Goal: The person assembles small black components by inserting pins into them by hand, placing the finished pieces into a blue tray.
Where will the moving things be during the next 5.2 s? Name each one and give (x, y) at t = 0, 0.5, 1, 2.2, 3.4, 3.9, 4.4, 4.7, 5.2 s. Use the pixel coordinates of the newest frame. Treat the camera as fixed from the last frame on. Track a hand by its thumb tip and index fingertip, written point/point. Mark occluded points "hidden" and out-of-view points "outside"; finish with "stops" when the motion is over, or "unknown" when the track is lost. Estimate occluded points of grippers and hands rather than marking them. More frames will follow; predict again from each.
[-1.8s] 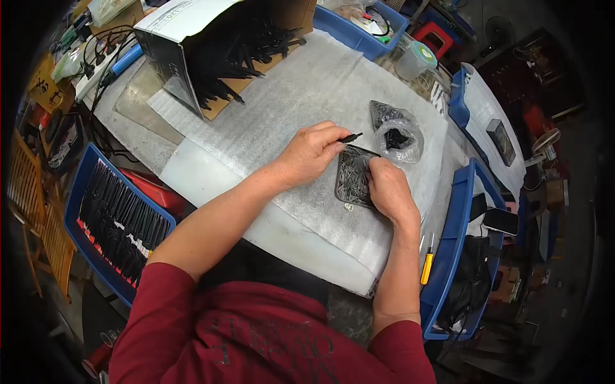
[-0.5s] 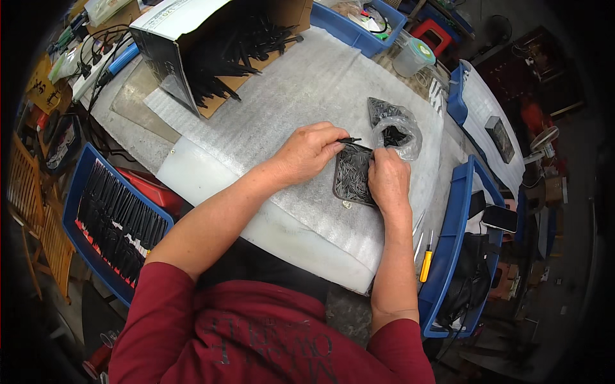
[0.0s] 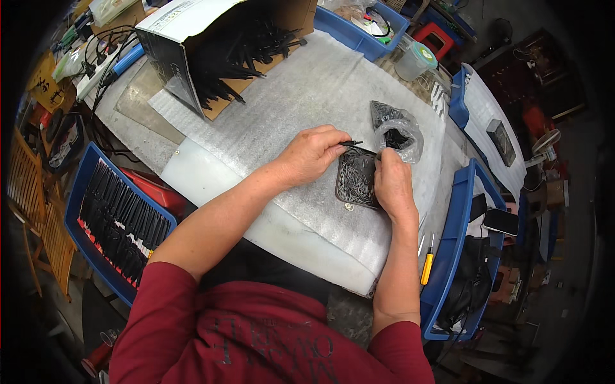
long black plastic component: (349, 143) (357, 151) (356, 157) (356, 166) (353, 155) (350, 153) stops
small metal pin: hidden (374, 156) (368, 161) (363, 167) hidden hidden hidden hidden hidden
small black plastic cap: hidden hidden hidden hidden hidden hidden (407, 141) (388, 145) (366, 144)
left hand: (343, 148)/(348, 141) (346, 154)/(352, 148) (347, 161)/(352, 154) (345, 170)/(351, 164) (347, 159)/(350, 150) stops
right hand: (382, 163)/(382, 160) (377, 164)/(383, 150) (372, 168)/(378, 152) (367, 170)/(371, 159) (395, 140)/(399, 133) (399, 143)/(400, 138) (406, 142)/(404, 141) (389, 146)/(389, 142) (373, 153)/(367, 142)

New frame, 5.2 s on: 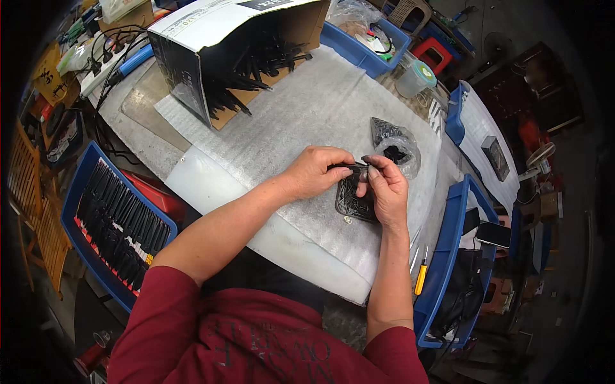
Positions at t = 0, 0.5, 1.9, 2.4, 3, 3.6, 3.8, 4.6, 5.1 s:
right hand: (372, 168)/(367, 158) (380, 163)/(379, 162) (365, 170)/(364, 173) (363, 172)/(364, 172) (366, 168)/(365, 171) (363, 170)/(363, 174) stops

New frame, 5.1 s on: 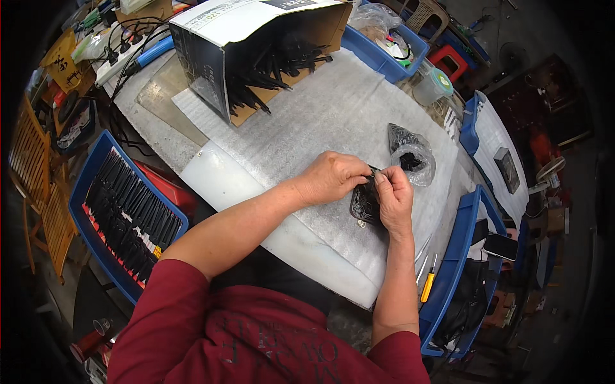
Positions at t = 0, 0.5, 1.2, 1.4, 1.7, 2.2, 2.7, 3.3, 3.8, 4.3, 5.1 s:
long black plastic component: (371, 176) (374, 174) (332, 161) (206, 178) (129, 196) (150, 192) hidden hidden hidden hidden hidden
long black plastic component: hidden hidden hidden hidden hidden hidden hidden hidden hidden (354, 160) (347, 146)
left hand: (363, 180)/(366, 174) (365, 178)/(367, 173) (321, 171)/(320, 161) (202, 189)/(203, 175) (131, 204)/(127, 198) (151, 201)/(149, 195) (147, 201)/(146, 195) (266, 130)/(276, 121) (268, 111)/(272, 108) (354, 143)/(354, 137) (357, 138)/(361, 138)
right hand: (377, 174)/(378, 181) (381, 170)/(381, 179) (407, 161)/(399, 158) (404, 158)/(396, 159) (406, 160)/(399, 161) (404, 162)/(399, 162) (401, 166)/(397, 162) (394, 166)/(389, 168) (392, 165)/(386, 167) (364, 175)/(364, 165) (392, 179)/(393, 176)

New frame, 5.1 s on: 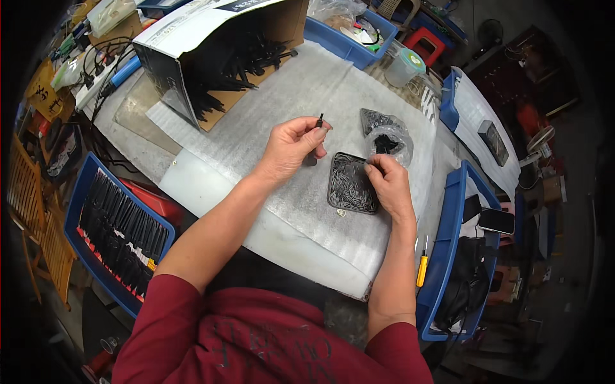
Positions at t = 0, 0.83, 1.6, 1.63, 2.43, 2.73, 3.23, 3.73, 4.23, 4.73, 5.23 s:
long black plastic component: (316, 137) (328, 140) (328, 138) (328, 137) (347, 163) (346, 164) (347, 167) (348, 171) (347, 166) (345, 160) (349, 161)
left hand: (324, 128)/(329, 127) (338, 142)/(341, 140) (337, 143)/(341, 140) (337, 143)/(341, 140) (343, 168)/(347, 162) (343, 170)/(347, 163) (341, 172)/(346, 164) (340, 177)/(344, 169) (339, 170)/(343, 162) (338, 164)/(341, 158) (341, 165)/(344, 158)
right hand: (370, 165)/(371, 162) (361, 165)/(363, 164) (363, 169)/(363, 166) (363, 168)/(363, 166) (366, 166)/(370, 155) (362, 167)/(368, 157) (360, 169)/(365, 159) (357, 169)/(359, 160) (359, 166)/(360, 169) (390, 152)/(390, 146) (383, 151)/(385, 147)

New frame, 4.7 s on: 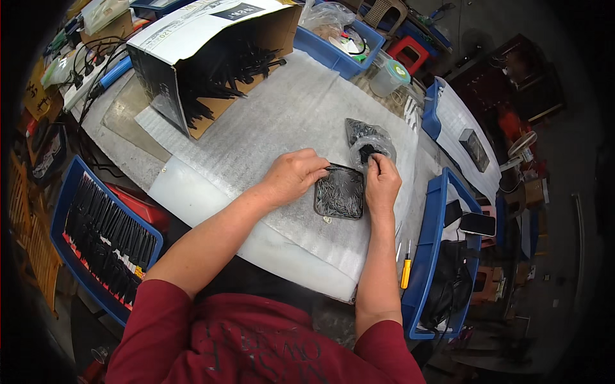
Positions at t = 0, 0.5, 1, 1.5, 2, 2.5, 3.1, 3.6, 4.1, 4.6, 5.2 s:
small black plastic cap: hidden hidden (372, 162) (359, 166) (351, 171) (344, 176) (347, 170) (347, 171) (343, 174) hidden hidden
left hand: (324, 172)/(326, 166) (327, 173)/(329, 166) (328, 173)/(332, 165) (330, 176)/(332, 169) (326, 178)/(329, 171) (329, 184)/(330, 175) (329, 183)/(330, 176) unknown
right hand: (373, 160)/(374, 154) (367, 159)/(369, 155) (378, 161)/(377, 161) (363, 166)/(362, 162) (355, 173)/(353, 167) (346, 178)/(347, 169) (348, 168)/(346, 164) (343, 172)/(342, 178) (345, 171)/(343, 175) (344, 171)/(343, 174) (341, 172)/(339, 176)

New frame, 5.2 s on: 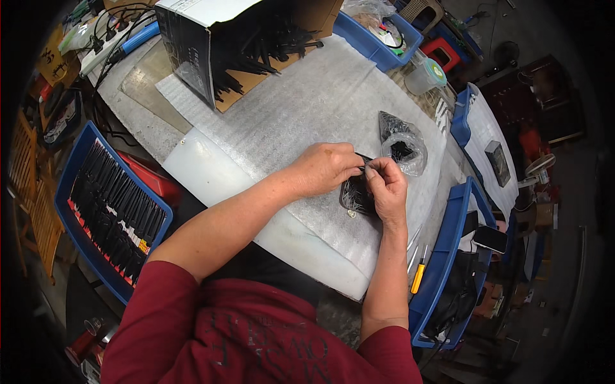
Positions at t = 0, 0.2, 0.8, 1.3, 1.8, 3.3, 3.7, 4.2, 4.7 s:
long black plastic component: (362, 169) (364, 168) (364, 169) (361, 167) (363, 165) (365, 160) (364, 160) (364, 162) (274, 198)
left hand: (357, 173)/(359, 165) (357, 173)/(358, 165) (357, 172)/(358, 164) (355, 172)/(354, 164) (356, 171)/(354, 163) (354, 171)/(356, 163) (353, 174)/(353, 164) (343, 172)/(342, 172) (263, 209)/(257, 201)
right hand: (371, 166)/(368, 170) (369, 167)/(368, 170) (371, 166)/(367, 171) (366, 166)/(366, 170) (368, 165)/(366, 168) (375, 156)/(379, 163) (375, 156)/(379, 166) (371, 157)/(377, 167) (394, 153)/(385, 146)

